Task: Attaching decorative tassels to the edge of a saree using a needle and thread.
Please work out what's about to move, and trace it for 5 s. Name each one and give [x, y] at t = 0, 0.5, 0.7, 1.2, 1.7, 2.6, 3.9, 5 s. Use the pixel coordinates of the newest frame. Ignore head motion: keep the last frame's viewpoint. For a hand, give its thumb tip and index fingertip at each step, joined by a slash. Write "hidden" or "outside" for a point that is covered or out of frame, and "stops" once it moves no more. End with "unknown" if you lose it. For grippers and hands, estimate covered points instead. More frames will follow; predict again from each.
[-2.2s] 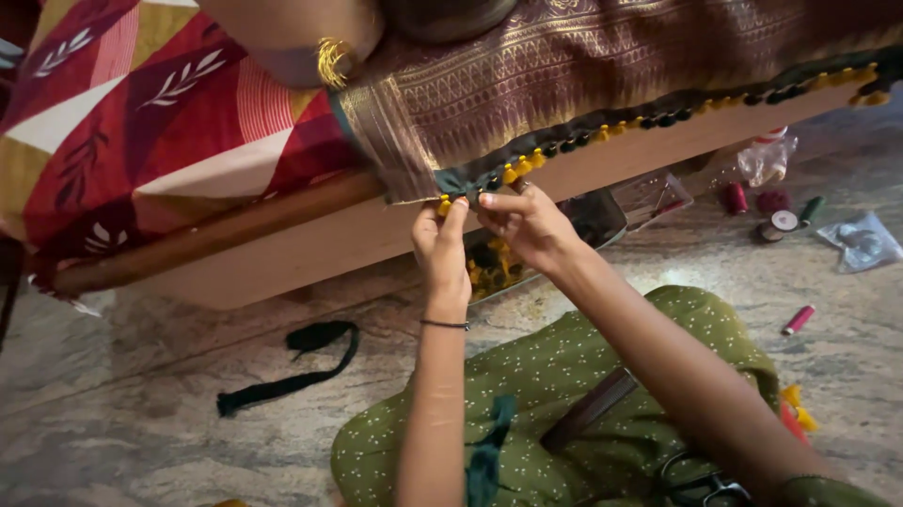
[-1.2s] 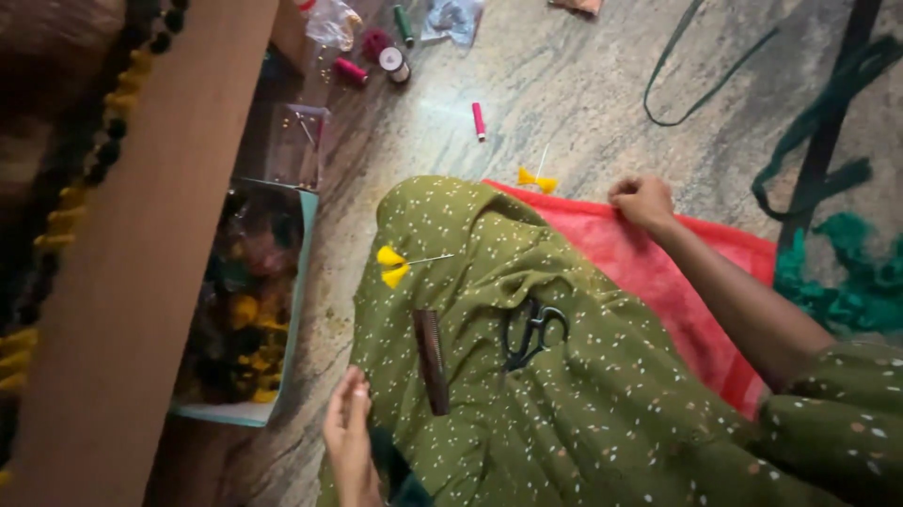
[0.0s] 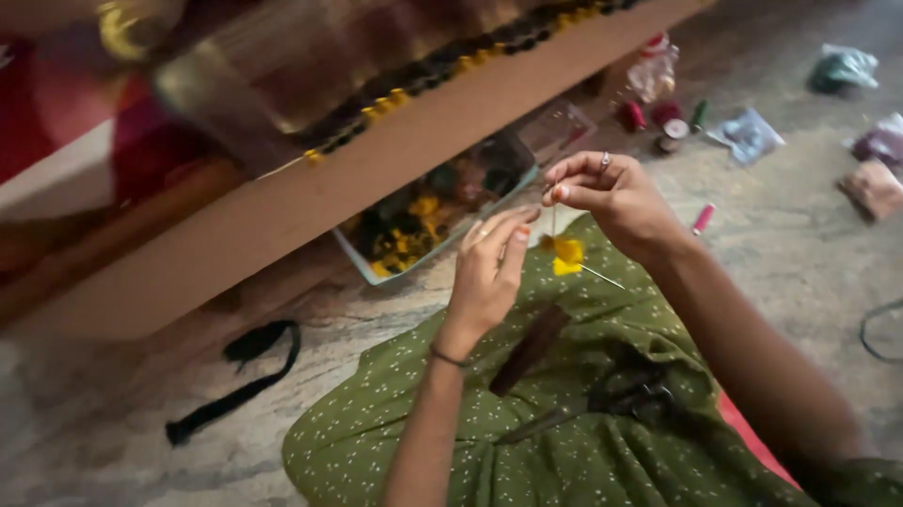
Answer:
yellow tassel: [559, 245] [435, 269] [412, 266] [400, 271] [368, 259] hidden hidden hidden
sewing needle: [553, 218] [456, 211] [435, 201] [433, 224] [423, 227] hidden hidden hidden
left hand: [519, 231]/[532, 218] [437, 242]/[447, 245] [415, 244]/[427, 243] [400, 249]/[403, 254] [364, 239]/[384, 243] [274, 215]/[280, 212] [268, 220]/[275, 213] [264, 218]/[252, 205]
right hand: [563, 191]/[554, 175] [449, 192]/[438, 178] [466, 137]/[424, 153] [429, 197]/[420, 202] [417, 189]/[411, 195] [320, 228]/[319, 227] [301, 223]/[297, 221] [296, 223]/[292, 225]

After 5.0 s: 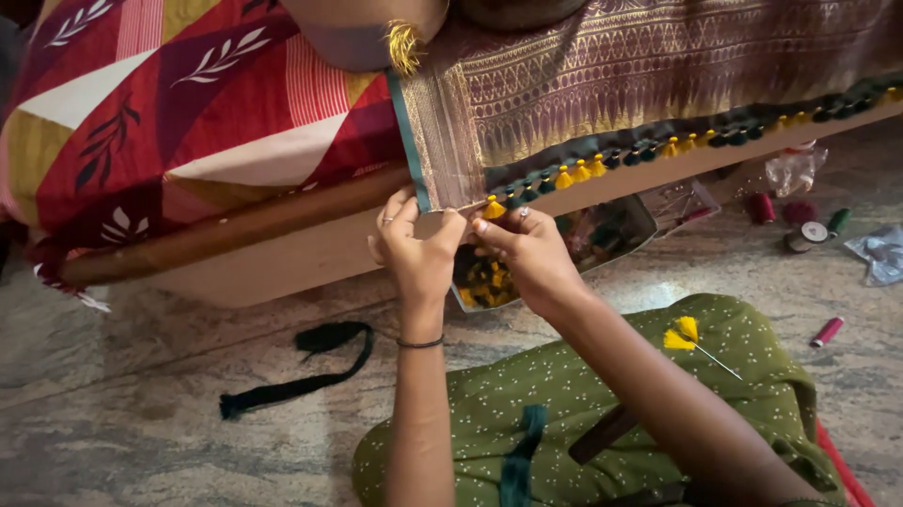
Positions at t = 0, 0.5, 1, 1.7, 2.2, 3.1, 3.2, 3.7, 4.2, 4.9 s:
maroon and gold saree: [621, 85] [615, 88] [619, 76] [631, 73] [627, 77] [632, 68] [633, 69] [647, 58] [642, 63] [632, 88]
left hand: [456, 212]/[443, 198] [454, 218]/[434, 206] [456, 208]/[455, 204] [460, 206]/[468, 208] [459, 207]/[467, 210] [495, 213]/[479, 189] [500, 217]/[499, 194] [488, 201]/[503, 195] [478, 207]/[497, 198] [496, 207]/[510, 186]
right hand: [480, 225]/[473, 225] [476, 226]/[471, 229] [478, 226]/[471, 222] [488, 226]/[488, 222] [485, 223]/[481, 213] [509, 209]/[511, 197] [512, 197]/[514, 189] [503, 156]/[498, 159] [500, 146]/[497, 150] [558, 216]/[552, 216]

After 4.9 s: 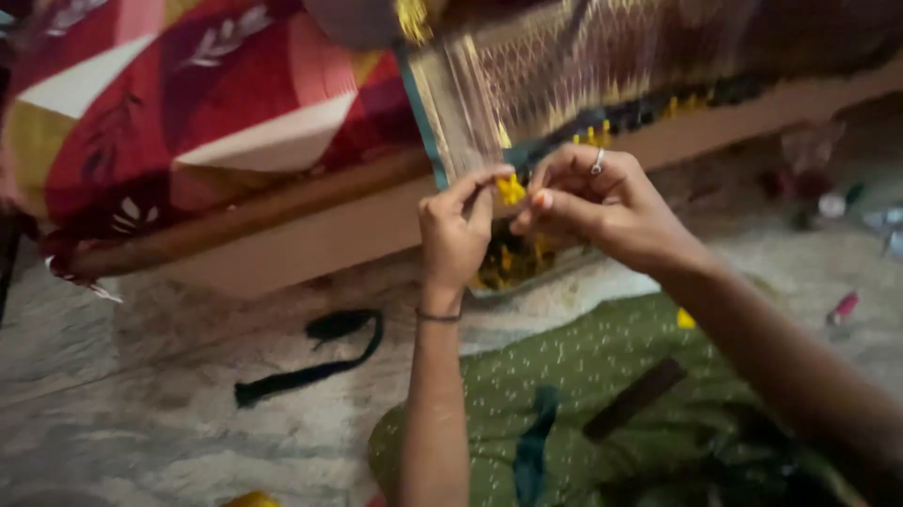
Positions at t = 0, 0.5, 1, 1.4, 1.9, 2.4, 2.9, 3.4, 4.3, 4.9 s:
yellow tassel: [509, 189] [487, 144] [486, 177] stops
yellow tassel: [686, 318] [686, 318] [848, 249] [799, 252] [695, 278] [623, 267] [574, 254] [555, 250] [457, 194] [458, 193]
sewing needle: [727, 329] [727, 329] [708, 289] [688, 250] [644, 220] [614, 206] [575, 211] hidden hidden hidden
maroon and gold saree: [621, 56] [614, 53] [614, 53] [614, 53] [614, 53] [614, 53] [614, 53] [612, 34] [603, 52] [603, 56]
left hand: [486, 184]/[500, 162] [488, 195]/[498, 158] [556, 216]/[572, 200] [649, 255]/[654, 240] [612, 265]/[611, 264] [560, 257]/[567, 255] [491, 209]/[491, 200] [459, 161]/[461, 174] [463, 196]/[469, 199] [464, 199]/[471, 204]
right hand: [548, 189]/[542, 189] [721, 383]/[724, 385] [747, 316]/[725, 304] [688, 250]/[685, 247] [635, 234]/[630, 230] [605, 228]/[602, 224] [573, 220]/[573, 217] [557, 223]/[559, 224] [489, 183]/[485, 178] [493, 178]/[481, 171]

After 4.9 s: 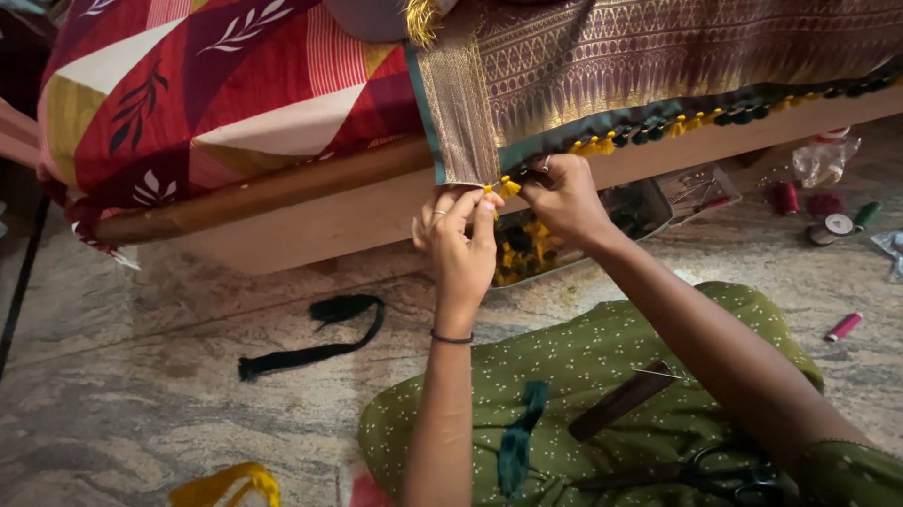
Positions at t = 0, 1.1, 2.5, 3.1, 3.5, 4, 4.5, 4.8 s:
yellow tassel: [490, 194] [492, 192] [513, 193] [516, 216] [489, 210] [498, 225] [497, 220] [497, 217]
maroon and gold saree: [642, 68] [644, 65] [673, 28] [662, 78] [656, 51] [660, 54] [654, 56] [641, 60]
left hand: [490, 200]/[496, 205] [491, 199]/[498, 203] [511, 198]/[515, 197] [507, 212]/[521, 203] [483, 214]/[499, 204] [490, 223]/[495, 220] [491, 203]/[498, 211] [492, 198]/[500, 206]
right hand: [519, 180]/[508, 173] [513, 193]/[506, 188] [541, 139]/[530, 133] [623, 324]/[620, 319] [574, 268]/[566, 238] [485, 199]/[491, 213] [497, 220]/[481, 218] [508, 216]/[499, 213]

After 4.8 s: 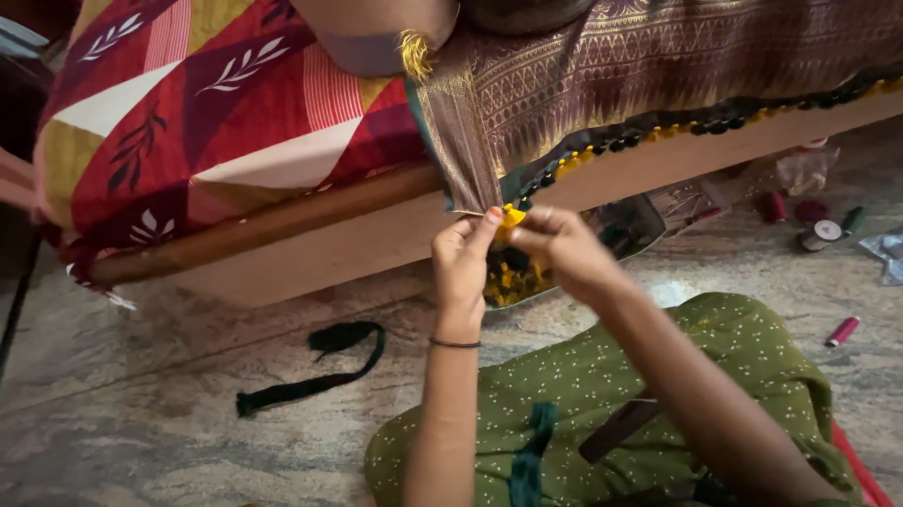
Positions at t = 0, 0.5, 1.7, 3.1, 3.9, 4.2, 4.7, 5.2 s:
yellow tassel: [501, 232] [519, 212] [529, 221] [524, 218] [532, 229] [530, 234] [519, 226] [509, 218]
brown comb: [621, 427] [621, 427] [654, 421] [589, 226] [685, 242] [654, 366] [662, 428] [662, 428]
maroon and gold saree: [635, 77] [661, 65] [567, 116] [659, 68] [644, 82] [630, 92] [652, 68] [642, 52]
left hand: [495, 214]/[504, 221] [518, 226]/[505, 215] [517, 197]/[531, 201] [515, 202]/[530, 204] [526, 206]/[537, 219] [524, 216]/[541, 219] [523, 229]/[535, 224] [495, 217]/[508, 217]
right hand: [512, 231]/[503, 228] [514, 218]/[511, 225] [667, 412]/[673, 407] [599, 225]/[584, 211] [610, 239]/[583, 235] [643, 364]/[636, 367] [517, 203]/[506, 217] [510, 229]/[491, 231]

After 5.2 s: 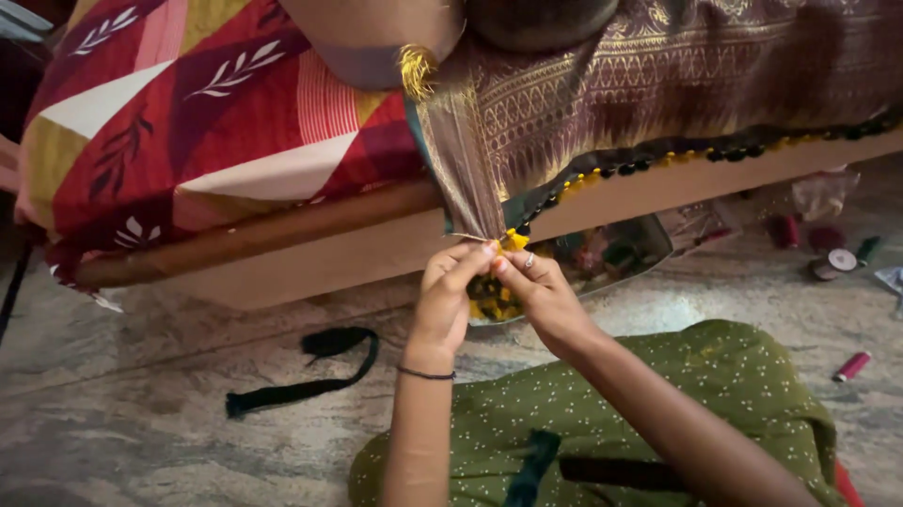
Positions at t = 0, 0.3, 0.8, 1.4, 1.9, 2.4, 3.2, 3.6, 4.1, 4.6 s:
maroon and gold saree: [635, 92] [641, 80] [678, 64] [687, 78] [742, 61] [775, 70] [708, 84] [692, 96] [685, 107] [677, 114]
gold thread strand: hidden hidden [431, 64] hidden hidden hidden hidden hidden outside [614, 345]
left hand: [482, 250]/[495, 250] [487, 243]/[503, 250] [496, 250]/[495, 244] [493, 252]/[493, 243] [499, 242]/[493, 237] [508, 244]/[505, 240] [500, 244]/[498, 242] [499, 251]/[496, 255] [503, 252]/[497, 248] [507, 250]/[503, 246]
right hand: [497, 262]/[478, 263] [492, 274]/[482, 276] [482, 53]/[461, 26] [501, 285]/[513, 300] unknown

